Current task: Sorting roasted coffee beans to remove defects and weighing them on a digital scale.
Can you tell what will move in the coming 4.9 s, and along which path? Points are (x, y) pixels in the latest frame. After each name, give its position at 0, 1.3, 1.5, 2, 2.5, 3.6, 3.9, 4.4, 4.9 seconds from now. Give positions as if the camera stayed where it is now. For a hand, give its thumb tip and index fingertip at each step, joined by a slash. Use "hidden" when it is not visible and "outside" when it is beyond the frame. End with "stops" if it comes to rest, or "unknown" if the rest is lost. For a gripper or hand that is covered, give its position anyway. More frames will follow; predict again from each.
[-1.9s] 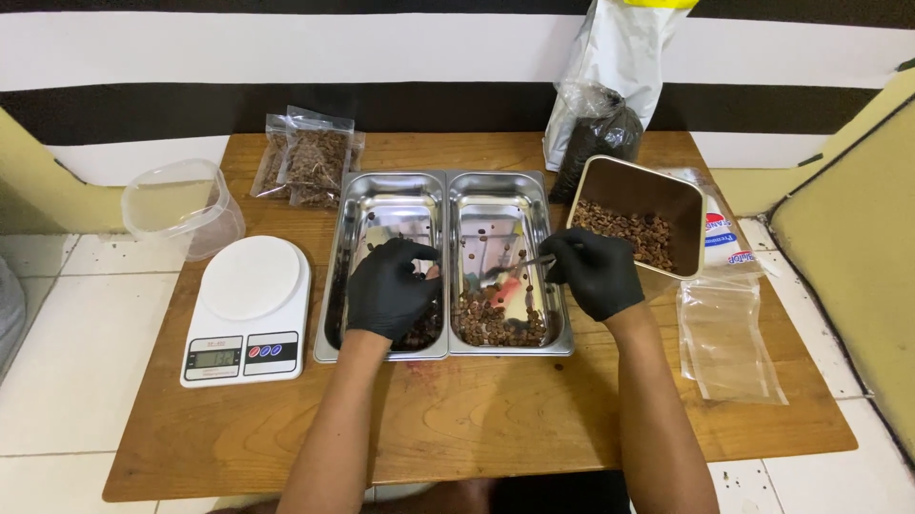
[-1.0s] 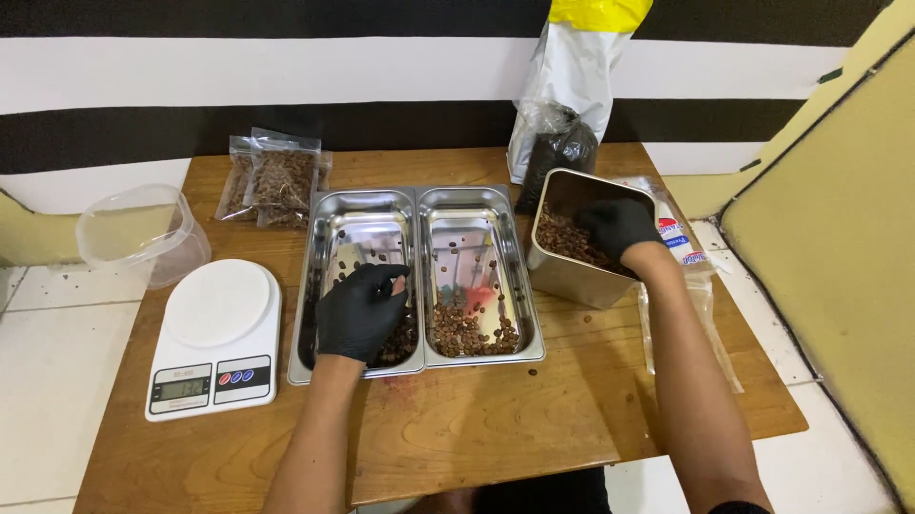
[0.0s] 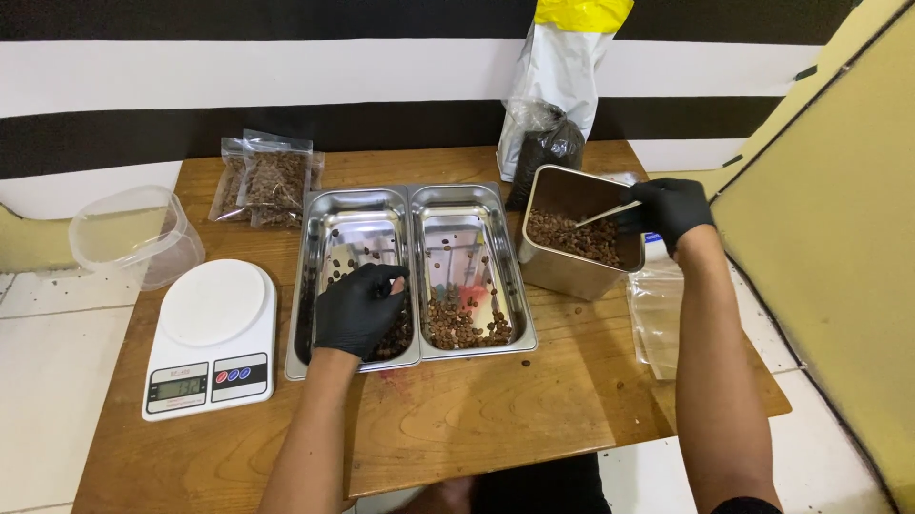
metal spoon: (596, 217) (486, 275) (487, 275) (489, 274) (486, 273) (612, 200) (599, 211) (579, 231) (591, 225)
left hand: (401, 273)/(401, 271) (449, 315)/(450, 291) (449, 310)/(451, 296) (449, 315)/(453, 295) (448, 316)/(456, 298) (447, 308)/(452, 292) (443, 309)/(448, 294) stops
right hand: (623, 193)/(626, 193) (505, 240)/(500, 249) (506, 241)/(499, 250) (506, 243)/(501, 250) (505, 240)/(497, 248) (625, 198)/(626, 196) (573, 224)/(570, 221) (575, 207)/(581, 214) (608, 198)/(613, 205)

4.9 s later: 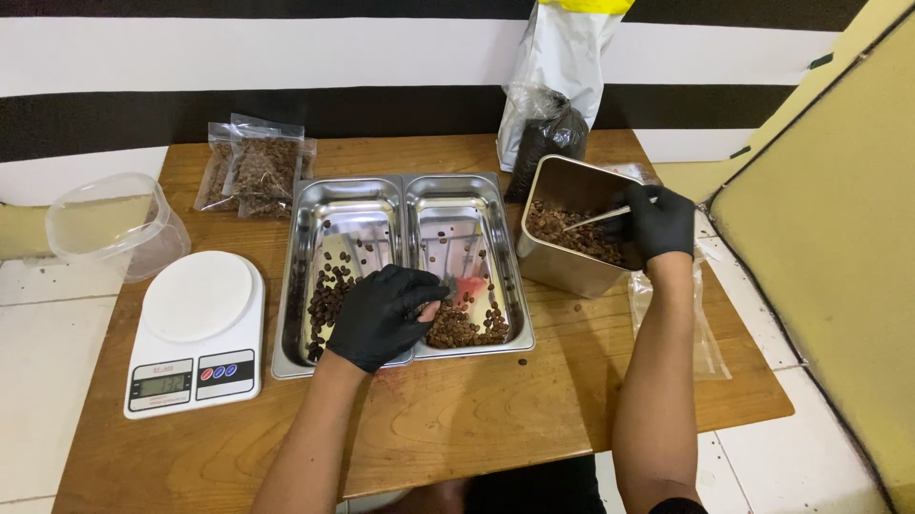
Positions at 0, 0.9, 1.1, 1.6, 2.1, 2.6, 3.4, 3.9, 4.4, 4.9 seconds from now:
metal spoon: (595, 218) (531, 243) (510, 257) (494, 267) (489, 271) (489, 270) (483, 274) (482, 275) (492, 266) (480, 268)
left hand: (436, 307)/(444, 293) (436, 303)/(439, 281) (439, 300)/(441, 282) (444, 304)/(441, 291) (448, 307)/(442, 301) (437, 311)/(432, 304) (465, 305)/(453, 287) (453, 308)/(448, 296) (398, 281)/(395, 273) (439, 305)/(435, 296)
right hand: (614, 190)/(619, 198) (561, 208)/(552, 215) (538, 218)/(530, 226) (516, 223)/(505, 237) (515, 228)/(502, 242) (511, 228)/(500, 241) (501, 231)/(492, 248) (493, 239)/(487, 251) (503, 232)/(492, 244) (503, 229)/(490, 242)

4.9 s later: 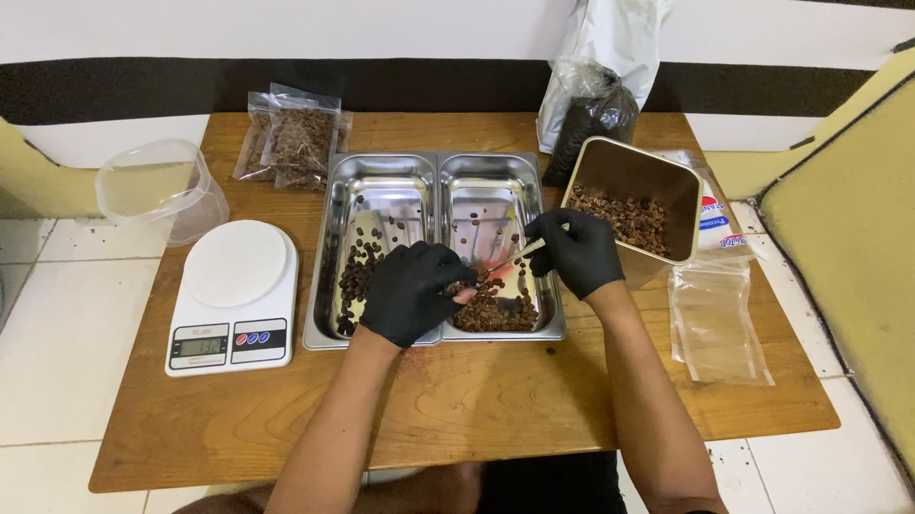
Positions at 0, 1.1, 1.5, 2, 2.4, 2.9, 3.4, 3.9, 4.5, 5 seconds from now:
metal spoon: (516, 256) (595, 189) (607, 203) (618, 218) (626, 228) (653, 202) (569, 229) (505, 270) (510, 275) (512, 275)
left hand: (472, 291)/(468, 281) (428, 253)/(420, 259) (441, 261)/(434, 257) (443, 264)/(438, 262) (441, 263)/(436, 266) (442, 264)/(437, 269) (453, 285)/(458, 256) (465, 294)/(474, 269) (470, 299)/(477, 269) (474, 304)/(477, 279)
right hand: (543, 216)/(528, 229) (645, 190)/(628, 186) (657, 197)/(653, 190) (619, 226)/(630, 224) (635, 220)/(635, 215) (687, 193)/(686, 186) (606, 217)/(594, 209) (543, 262)/(528, 258) stops

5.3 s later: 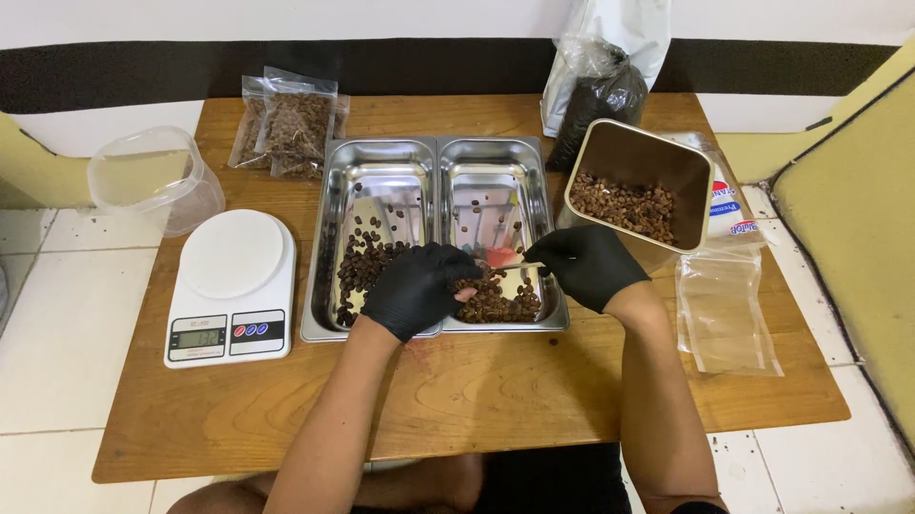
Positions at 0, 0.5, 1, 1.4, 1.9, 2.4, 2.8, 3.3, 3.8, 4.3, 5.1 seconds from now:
metal spoon: (515, 266) (525, 235) (674, 181) (654, 194) (631, 209) (662, 190) (631, 194) (524, 259) (519, 266) (524, 270) (525, 271)
right hand: (542, 254)/(528, 250) (572, 245)/(550, 229) (684, 197)/(685, 182) (632, 193)/(639, 191) (650, 205)/(641, 199) (703, 183)/(691, 172) (674, 183)/(660, 167) (563, 246)/(543, 246) (553, 246)/(534, 249) (558, 249)/(539, 253) (559, 252)/(539, 257)

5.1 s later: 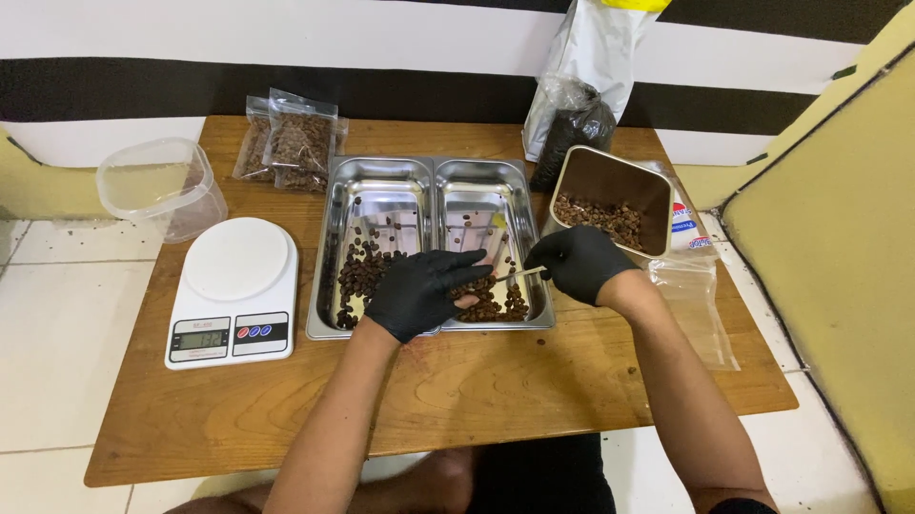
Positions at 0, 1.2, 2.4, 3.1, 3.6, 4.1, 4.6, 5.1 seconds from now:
metal spoon: (516, 274) (637, 188) (606, 225) (623, 194) (535, 255) (524, 260) (522, 255) (639, 181)
left hand: (477, 296)/(488, 270) (468, 282)/(477, 269) (464, 283)/(476, 270) (462, 280)/(476, 268) (470, 291)/(480, 265) (467, 285)/(470, 268) (460, 277)/(462, 265) (451, 264)/(457, 251)
right hand: (546, 257)/(529, 262) (645, 230)/(653, 203) (622, 226)/(616, 217) (677, 183)/(651, 183) (564, 236)/(546, 239) (548, 239)/(530, 245) (552, 244)/(535, 250) (679, 210)/(663, 189)

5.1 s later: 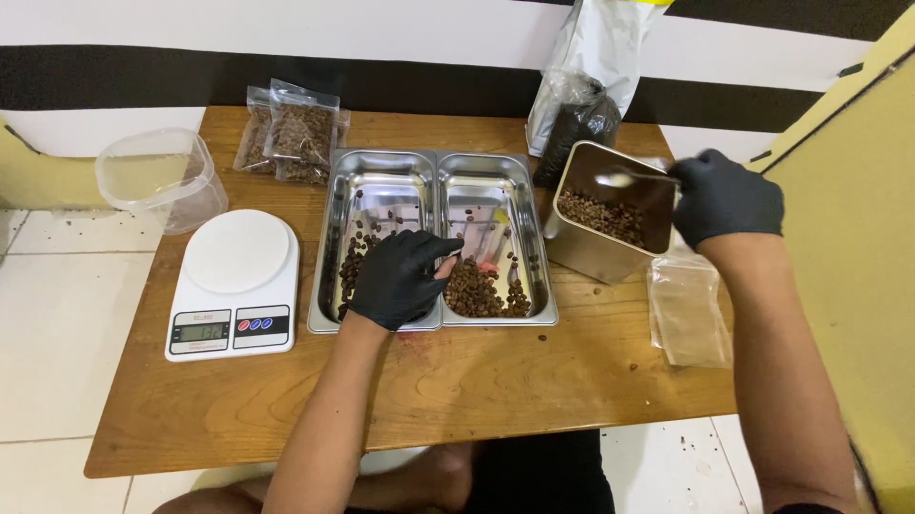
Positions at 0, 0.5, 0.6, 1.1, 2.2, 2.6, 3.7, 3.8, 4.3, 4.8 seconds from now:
metal spoon: (643, 177) (625, 200) (622, 204) (607, 223) (555, 240) (525, 257) (536, 226) (578, 187) (591, 204) (603, 218)
left hand: (453, 259)/(459, 246) (450, 258)/(453, 244) (452, 257)/(454, 245) (452, 260)/(454, 250) (464, 282)/(473, 252) (479, 292)/(482, 272) (473, 286)/(476, 267) (470, 280)/(471, 263) (465, 276)/(467, 266) (466, 277)/(469, 272)
right hand: (683, 207)/(668, 185) (641, 216)/(644, 217) (635, 223)/(636, 223) (620, 220)/(618, 213) (593, 226)/(573, 225) (551, 249)/(532, 253) (586, 232)/(560, 217) (626, 211)/(604, 189) (652, 201)/(655, 202) (611, 219)/(608, 212)

